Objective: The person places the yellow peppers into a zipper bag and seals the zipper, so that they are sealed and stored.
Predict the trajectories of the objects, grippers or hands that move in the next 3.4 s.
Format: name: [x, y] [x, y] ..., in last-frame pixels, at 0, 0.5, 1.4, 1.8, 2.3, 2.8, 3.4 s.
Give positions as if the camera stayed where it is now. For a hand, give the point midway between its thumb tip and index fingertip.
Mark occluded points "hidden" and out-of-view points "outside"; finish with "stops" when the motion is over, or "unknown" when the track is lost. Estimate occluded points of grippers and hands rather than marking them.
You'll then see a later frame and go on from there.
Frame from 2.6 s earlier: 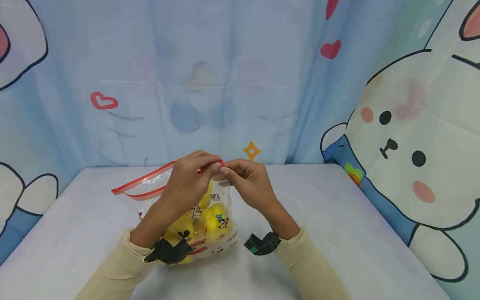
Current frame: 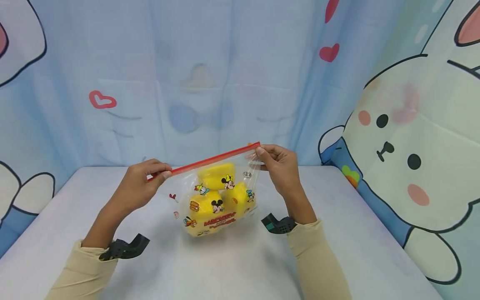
clear cartoon zipper bag of yellow peppers: [215, 193] [213, 189] [215, 188] [213, 184] [213, 187] [217, 208] [215, 208]
left hand: [187, 173] [172, 171] [212, 190] [211, 183] [212, 183] [216, 191] [208, 189]
right hand: [269, 149] [269, 149] [269, 148] [252, 169] [249, 182] [250, 192] [252, 191]

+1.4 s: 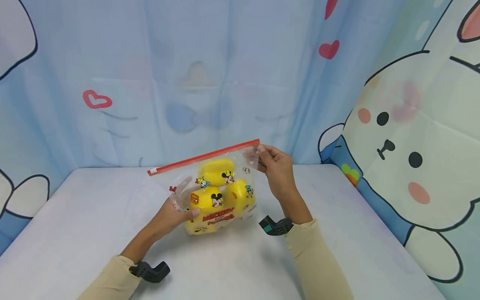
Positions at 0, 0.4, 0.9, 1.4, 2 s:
clear cartoon zipper bag of yellow peppers: [214, 189] [212, 185] [212, 187] [216, 209] [215, 209]
right hand: [269, 148] [252, 169] [249, 182] [250, 192] [252, 191]

